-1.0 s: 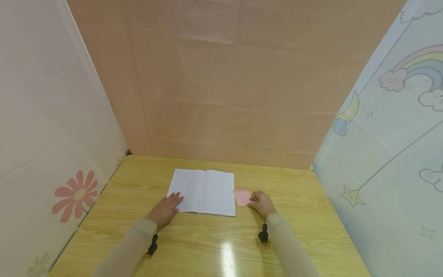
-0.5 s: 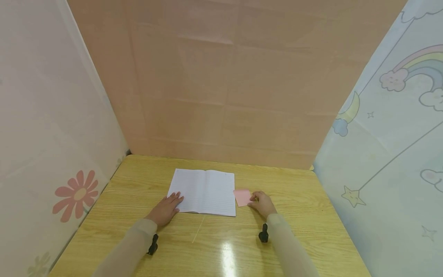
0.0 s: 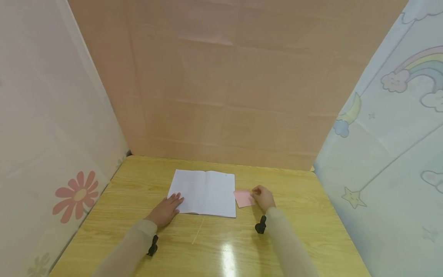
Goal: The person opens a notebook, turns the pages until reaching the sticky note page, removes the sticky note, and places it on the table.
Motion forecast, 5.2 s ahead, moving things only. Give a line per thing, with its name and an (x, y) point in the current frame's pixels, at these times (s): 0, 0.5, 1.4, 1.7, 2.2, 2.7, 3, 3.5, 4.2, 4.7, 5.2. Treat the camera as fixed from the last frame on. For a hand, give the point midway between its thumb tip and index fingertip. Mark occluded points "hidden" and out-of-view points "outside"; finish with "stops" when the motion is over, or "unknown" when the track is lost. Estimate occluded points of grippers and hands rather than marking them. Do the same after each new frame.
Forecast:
pink sticky note: (244, 199) (244, 199) (252, 196) (251, 194) (251, 193) (250, 191) (245, 193) stops
left hand: (183, 207) (183, 207) (183, 208) (182, 208) (182, 208) (182, 208) (183, 208) (182, 208) (183, 208) (182, 207) (166, 190)
right hand: (255, 195) (252, 193) (266, 195) (265, 194) (264, 192) (257, 187) (259, 190) (250, 191) (235, 209) (235, 214) (235, 214)

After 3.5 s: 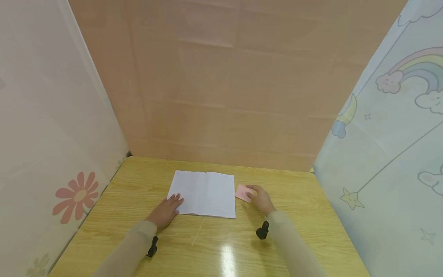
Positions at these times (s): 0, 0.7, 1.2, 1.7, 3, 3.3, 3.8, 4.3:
left hand: (182, 208) (182, 208) (182, 207) (166, 190) (166, 192) (172, 192) (174, 189) (177, 189)
right hand: (249, 191) (234, 209) (234, 215) stops

